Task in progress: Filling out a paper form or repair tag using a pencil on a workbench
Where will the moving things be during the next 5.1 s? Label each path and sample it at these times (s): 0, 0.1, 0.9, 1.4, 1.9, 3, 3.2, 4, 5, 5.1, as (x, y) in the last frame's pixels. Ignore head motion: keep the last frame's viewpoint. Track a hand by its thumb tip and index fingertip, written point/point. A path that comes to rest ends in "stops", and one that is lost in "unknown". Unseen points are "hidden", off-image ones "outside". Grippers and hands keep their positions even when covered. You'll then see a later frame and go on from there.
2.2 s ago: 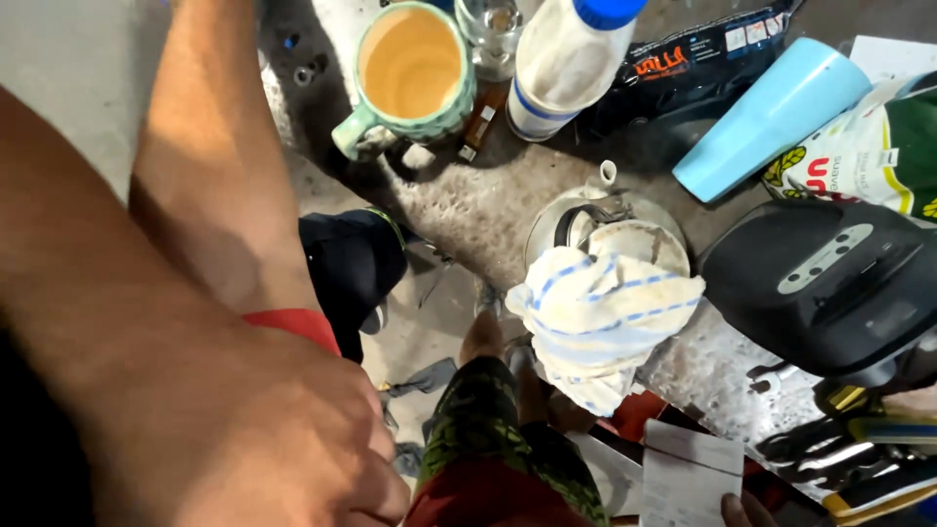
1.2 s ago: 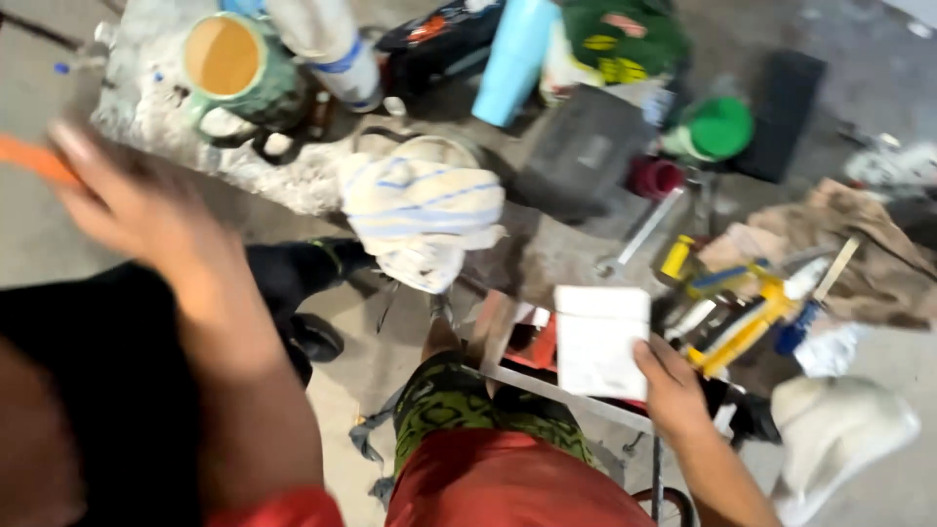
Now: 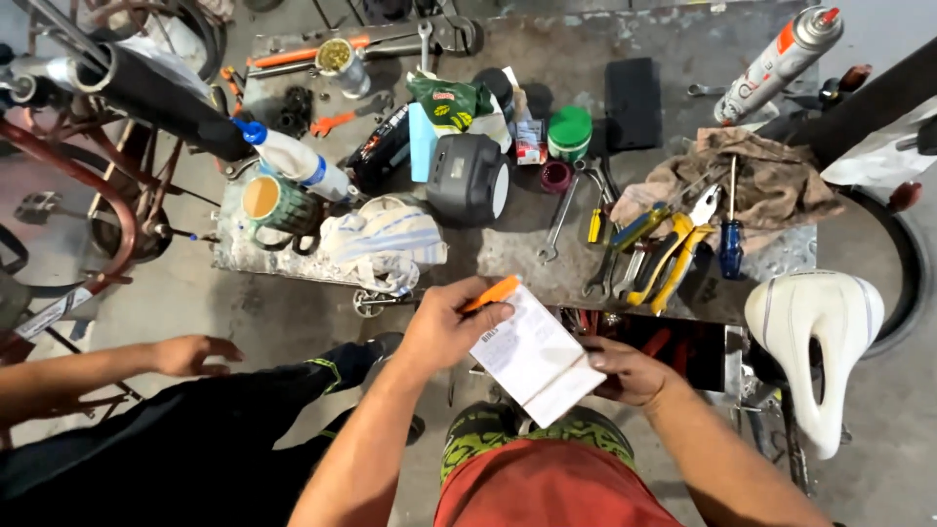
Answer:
white receipt notepad: (534, 356) (537, 364) (519, 358) (475, 415) (534, 427) (660, 399) (674, 396) (712, 383) (654, 344) (655, 343)
orange pen: (490, 296) (501, 303) (448, 330) (415, 368) (475, 378) (601, 354) (624, 351) (673, 337) (476, 260) (479, 254)
left hand: (511, 309)/(504, 292) (518, 316)/(513, 306) (471, 344)/(457, 320) (435, 384)/(421, 358) (495, 389)/(485, 375) (627, 363)/(617, 340) (649, 363)/(640, 337) (702, 353)/(686, 326) (488, 268)/(466, 255) (490, 269)/(476, 260)
right hand: (577, 359)/(560, 339) (577, 338)/(551, 341) (560, 316)/(515, 316) (531, 382)/(469, 362) (610, 397)/(543, 373) (718, 340)/(648, 352) (729, 342)/(659, 351) (769, 343)/(683, 341) (691, 327)/(650, 326) (696, 327)/(655, 325)

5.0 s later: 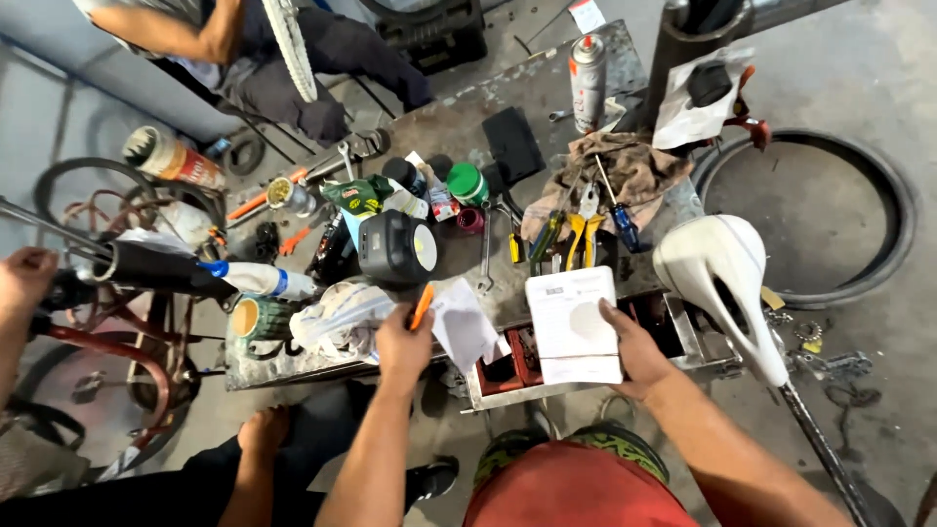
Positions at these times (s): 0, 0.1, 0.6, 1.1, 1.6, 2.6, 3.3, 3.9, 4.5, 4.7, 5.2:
white receipt notepad: (574, 325) (577, 324) (519, 348) (512, 355) (500, 337) (485, 300) stops
orange pen: (422, 307) (429, 303) (493, 242) (500, 238) (486, 257) (427, 305) (434, 317) (435, 312) stops
handwritten paper slip: (463, 325) (478, 321) (520, 292) (515, 281) stops
long steel combination wrench: (486, 249) (486, 249) (486, 249) (493, 230) (472, 249) stops
left hand: (431, 311)/(414, 306) (440, 312)/(430, 309) (486, 257)/(485, 250) (496, 255)/(484, 249) (483, 268)/(481, 269) (461, 308)/(451, 304) (460, 307)/(449, 307) (462, 304)/(450, 304) (462, 302)/(451, 302) stops
right hand: (592, 300)/(570, 312) (598, 298)/(578, 309) (512, 329)/(537, 331) (502, 344)/(508, 345) (487, 320)/(506, 329) (507, 306)/(502, 287) stops

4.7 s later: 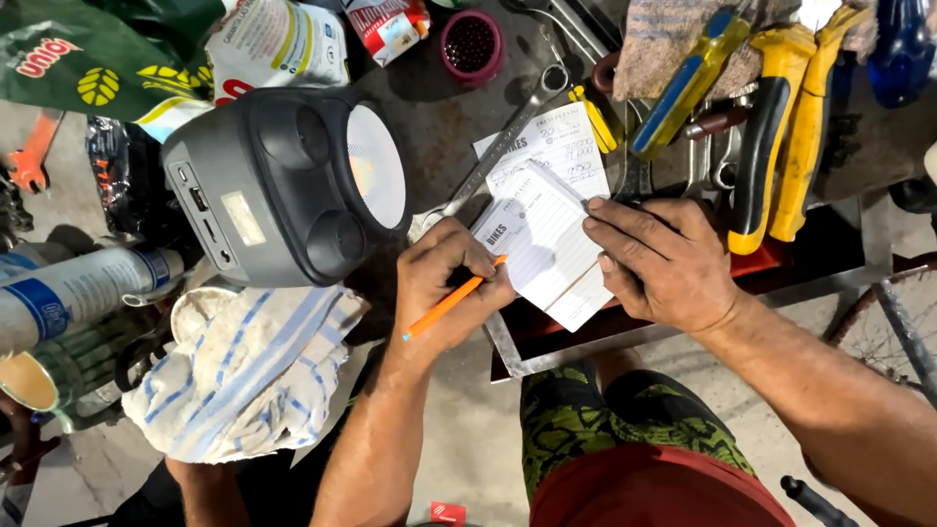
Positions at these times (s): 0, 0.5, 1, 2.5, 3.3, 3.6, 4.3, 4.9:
orange pen: (451, 299) (449, 296) (451, 291) (458, 282) (476, 255) (476, 266) (479, 263) (481, 258)
left hand: (499, 265)/(481, 278) (507, 260)/(483, 271) (506, 259)/(484, 267) (500, 252)/(484, 263) (518, 230)/(503, 234) (520, 232)/(503, 242) (521, 228)/(504, 237) (522, 222)/(508, 232)

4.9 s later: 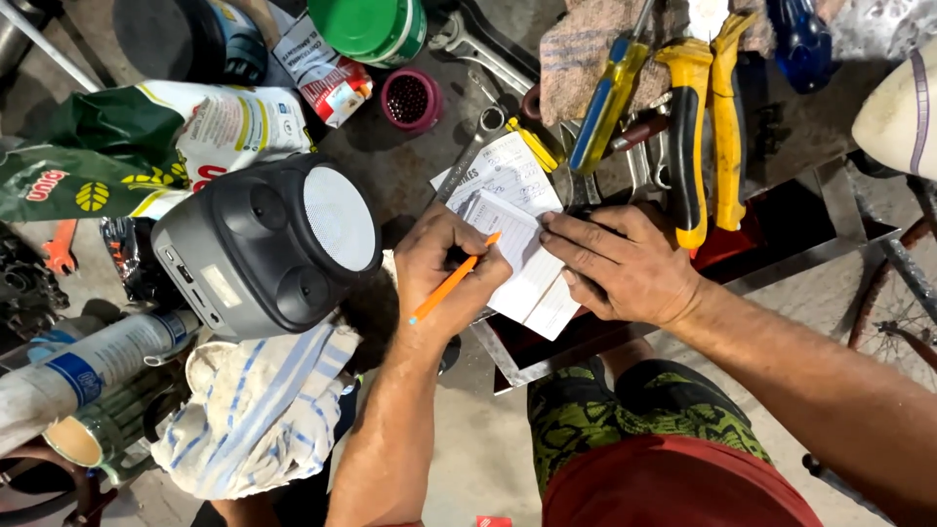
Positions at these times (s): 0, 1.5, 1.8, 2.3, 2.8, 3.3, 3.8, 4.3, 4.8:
orange pen: (451, 280) (454, 270) (449, 264) (444, 275) (410, 326) (420, 336) (405, 335) (421, 327) (424, 320)
left hand: (485, 241)/(472, 253) (495, 236)/(479, 243) (494, 233)/(477, 238) (490, 250)/(469, 256) (456, 299)/(437, 312) (470, 309)/(446, 313) (466, 306)/(441, 315) (470, 299)/(445, 309) (470, 290)/(449, 302)
right hand: (566, 270)/(536, 240) (564, 272)/(536, 242) (566, 272)/(537, 240) (563, 275)/(538, 244) (563, 272)/(537, 242) (573, 278)/(547, 243) (569, 291)/(547, 258) (559, 266)/(533, 237) (561, 264)/(533, 233)

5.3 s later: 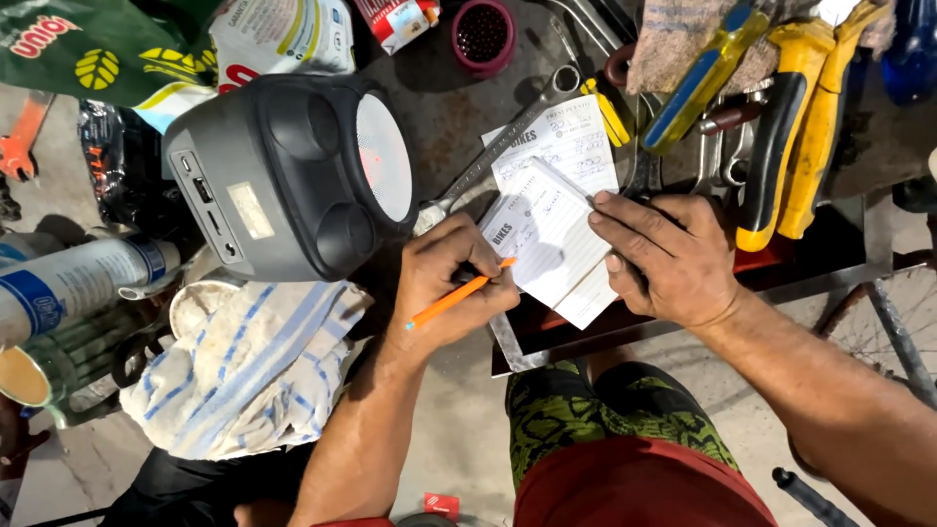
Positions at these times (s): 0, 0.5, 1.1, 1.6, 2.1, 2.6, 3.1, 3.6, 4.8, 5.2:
orange pen: (457, 294) (463, 291) (464, 284) (444, 278) (481, 234) (486, 250) (494, 251) (496, 249) (498, 237) (500, 238)
left hand: (512, 265)/(489, 275) (515, 263)/(491, 272) (517, 257)/(493, 265) (503, 266)/(480, 268) (530, 211)/(511, 216) (533, 225)/(516, 233) (533, 218)/(519, 233) (541, 218)/(525, 230) (551, 209)/(528, 217) (555, 209)/(530, 216)

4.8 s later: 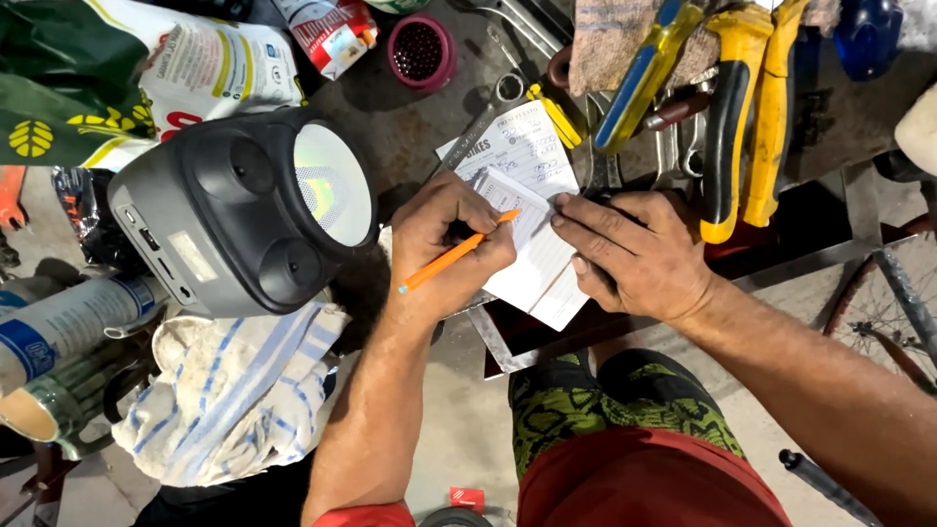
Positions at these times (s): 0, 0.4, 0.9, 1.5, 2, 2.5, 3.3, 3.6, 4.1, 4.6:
orange pen: (457, 252) (460, 252) (460, 248) (419, 320) (424, 321) (427, 314) (408, 312) (432, 296) (457, 268) (463, 270)
left hand: (508, 219)/(484, 230) (511, 219)/(487, 229) (513, 218)/(484, 225) (471, 299)/(444, 309) (471, 290)/(448, 304) (473, 284)/(451, 299) (466, 289)/(438, 300) (484, 272)/(460, 281) (502, 237)/(481, 250) (503, 236)/(486, 249)

